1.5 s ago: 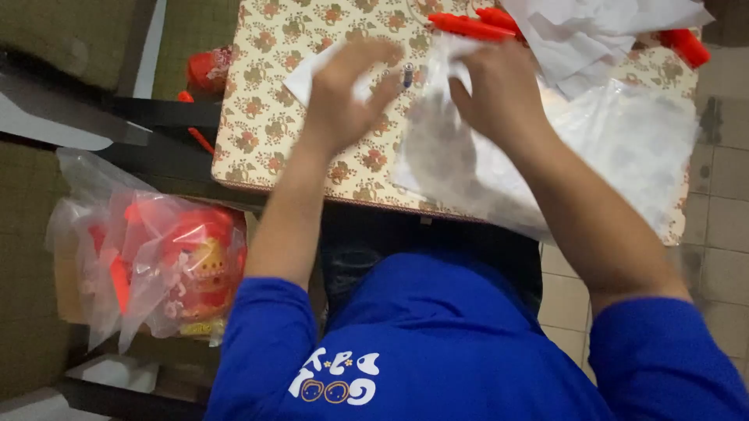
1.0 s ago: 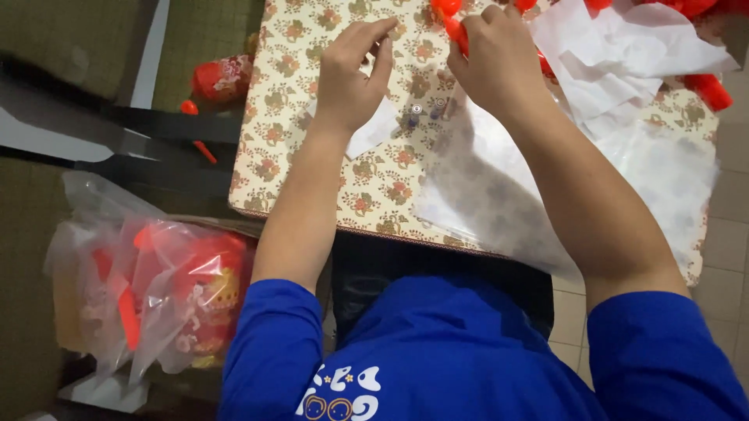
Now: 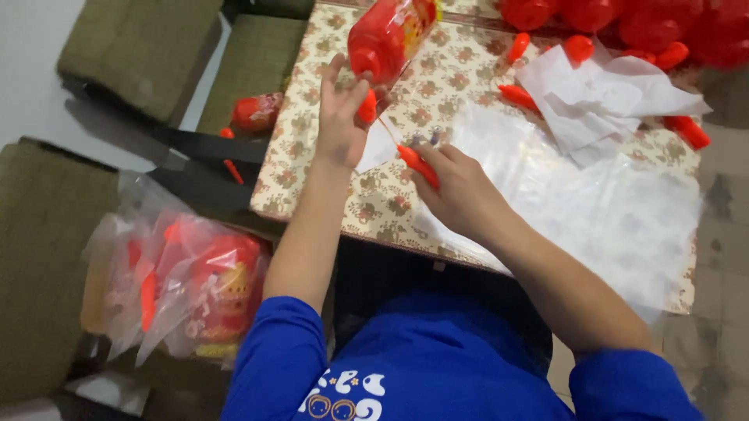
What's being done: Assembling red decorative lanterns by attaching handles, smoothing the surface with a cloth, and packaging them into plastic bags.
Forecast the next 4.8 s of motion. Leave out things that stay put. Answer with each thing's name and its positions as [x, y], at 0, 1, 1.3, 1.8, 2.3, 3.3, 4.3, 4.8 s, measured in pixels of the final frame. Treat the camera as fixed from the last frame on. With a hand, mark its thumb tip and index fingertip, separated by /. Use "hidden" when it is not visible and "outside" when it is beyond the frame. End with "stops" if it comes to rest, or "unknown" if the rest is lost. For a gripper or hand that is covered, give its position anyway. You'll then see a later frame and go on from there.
red decorative lantern: [391, 33] [391, 122] stops
red lantern handle tube: [423, 170] [453, 204] [454, 216] [452, 216] [462, 217] [452, 216] stops
small red handle cap: [405, 152] [433, 189] [428, 200] [421, 202] [418, 201] [414, 199] stops
left hand: [367, 83]/[345, 54] [426, 201]/[432, 208] [435, 201]/[443, 190] [428, 202]/[435, 195] [424, 202]/[431, 195] [419, 202]/[425, 191] [421, 198]/[418, 185] [421, 199]/[417, 189]
right hand: [413, 174]/[409, 156] [461, 209]/[451, 209] [458, 216]/[448, 220] [455, 219]/[453, 213] [454, 216]/[459, 205] [460, 215]/[453, 209] [444, 219]/[454, 204] [444, 217]/[454, 201]

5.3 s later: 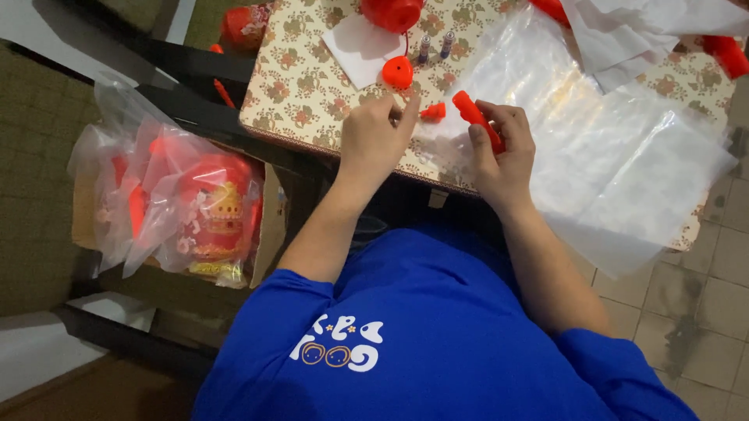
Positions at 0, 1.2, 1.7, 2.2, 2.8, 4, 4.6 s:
left hand: [422, 99]/[399, 122] [455, 71]/[459, 70] [468, 90]/[456, 87] [476, 96]/[464, 97] [483, 97]/[490, 64] [516, 135]/[536, 95] [452, 147]/[452, 119]
right hand: [474, 122]/[479, 105] [485, 120]/[481, 103] [476, 129]/[476, 111] [477, 134]/[470, 115] [487, 127]/[476, 111] [480, 136]/[473, 115] [490, 123]/[489, 104]

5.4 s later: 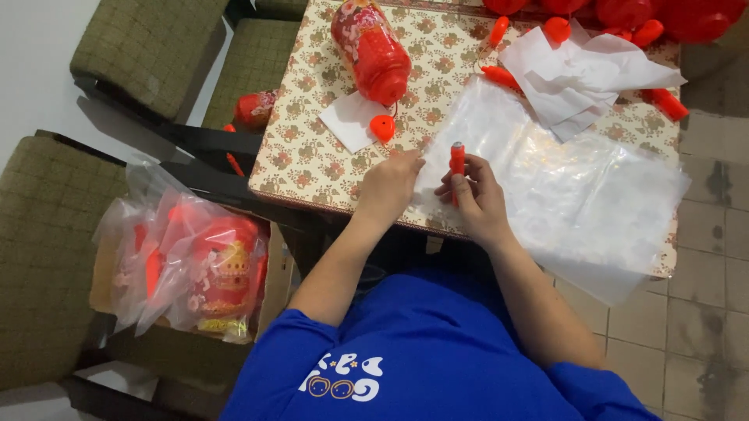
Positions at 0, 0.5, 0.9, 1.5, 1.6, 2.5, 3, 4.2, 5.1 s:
red lantern handle tube: [456, 166] [436, 175] [431, 171] [424, 175] [428, 174] [431, 175] [428, 168] [439, 180] [432, 175]
small red handle cap: [408, 158] [402, 151] [400, 149] [413, 146] [421, 147] [411, 153] stops
left hand: [422, 161]/[420, 162] [392, 143]/[400, 147] [392, 141]/[399, 142] [409, 149]/[419, 134] [422, 155]/[428, 139] [419, 160]/[421, 142] [421, 160]/[422, 140] [430, 167]/[419, 155] [417, 161]/[420, 139]
right hand: [457, 175]/[456, 160] [437, 189]/[436, 171] [433, 184]/[432, 168] [426, 188]/[424, 172] [429, 186]/[427, 171] [426, 188]/[435, 165] [440, 176]/[428, 177] [430, 188]/[442, 173] [428, 190]/[436, 178]

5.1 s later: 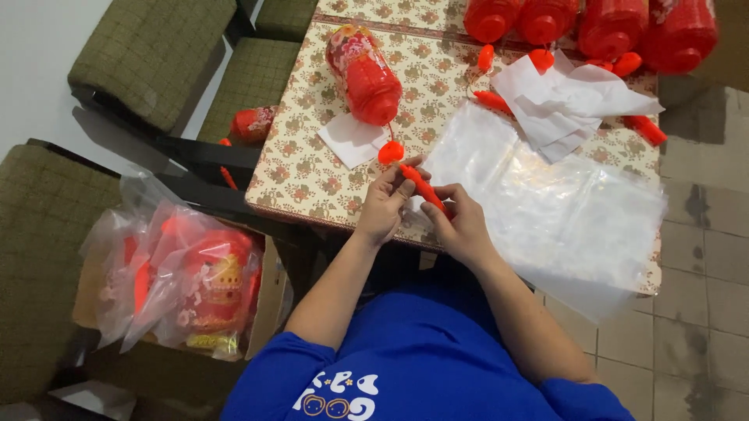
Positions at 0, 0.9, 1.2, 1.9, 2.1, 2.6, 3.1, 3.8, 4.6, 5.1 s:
left hand: [415, 179]/[417, 158] [418, 181]/[421, 160] [419, 182]/[419, 163] [416, 184]/[422, 165] [414, 185]/[420, 167] [414, 185]/[419, 170] [413, 186]/[418, 170] [415, 190]/[422, 176] stops
right hand: [424, 207]/[432, 196] [432, 198]/[428, 189] [437, 194]/[425, 212] [426, 202]/[429, 197] [434, 196]/[423, 195] [437, 195]/[422, 203] [418, 210]/[430, 192] [422, 207]/[430, 197] [426, 203]/[433, 203] [428, 196]/[426, 205]

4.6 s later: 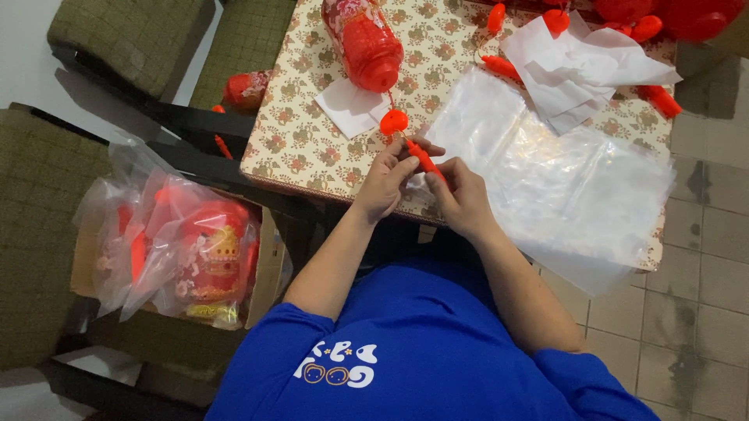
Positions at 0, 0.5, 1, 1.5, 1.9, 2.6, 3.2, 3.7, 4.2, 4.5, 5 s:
left hand: [418, 159]/[426, 144] [419, 159]/[427, 144] [420, 156]/[427, 143] [423, 157]/[427, 142] [422, 155]/[426, 141] [426, 156]/[424, 142] [423, 157]/[424, 148] [420, 149]/[425, 141] [427, 152]/[429, 143] [432, 152]/[431, 143] [434, 156]/[432, 146]
right hand: [429, 174]/[436, 174] [430, 166]/[429, 176] [426, 176]/[433, 170] [428, 175]/[431, 176] [419, 182]/[434, 172] [422, 178]/[427, 176] [428, 171]/[421, 183] [427, 173]/[424, 165] [434, 168]/[425, 189] [429, 172]/[422, 169] [430, 175]/[425, 181]

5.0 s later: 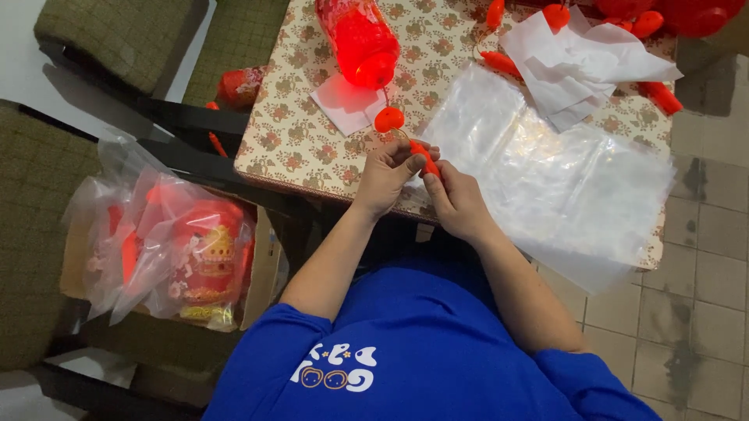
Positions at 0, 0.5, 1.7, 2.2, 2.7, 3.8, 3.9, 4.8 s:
red decorative lantern: [358, 39] [358, 39] [318, 92] [307, 111] [325, 104] [387, 117] [389, 118] [402, 129]
red lantern handle tube: [428, 165] [431, 167] [490, 164] [492, 156] [505, 148] [472, 164] [465, 170] [443, 152]
small red handle cap: [417, 147] [416, 148] [471, 149] [473, 143] [489, 131] [463, 132] [463, 135] [465, 146]
left hand: [432, 153]/[430, 143] [433, 154]/[431, 143] [344, 130]/[365, 105] [356, 135]/[366, 108] [418, 148]/[426, 125] [375, 146]/[333, 99] [381, 147]/[334, 96] [392, 168]/[351, 115]
right hand: [429, 173]/[424, 179] [430, 173]/[423, 176] [490, 174]/[488, 158] [508, 160]/[501, 156] [521, 151]/[510, 148] [483, 163]/[479, 147] [468, 172]/[474, 144] [430, 154]/[428, 146]

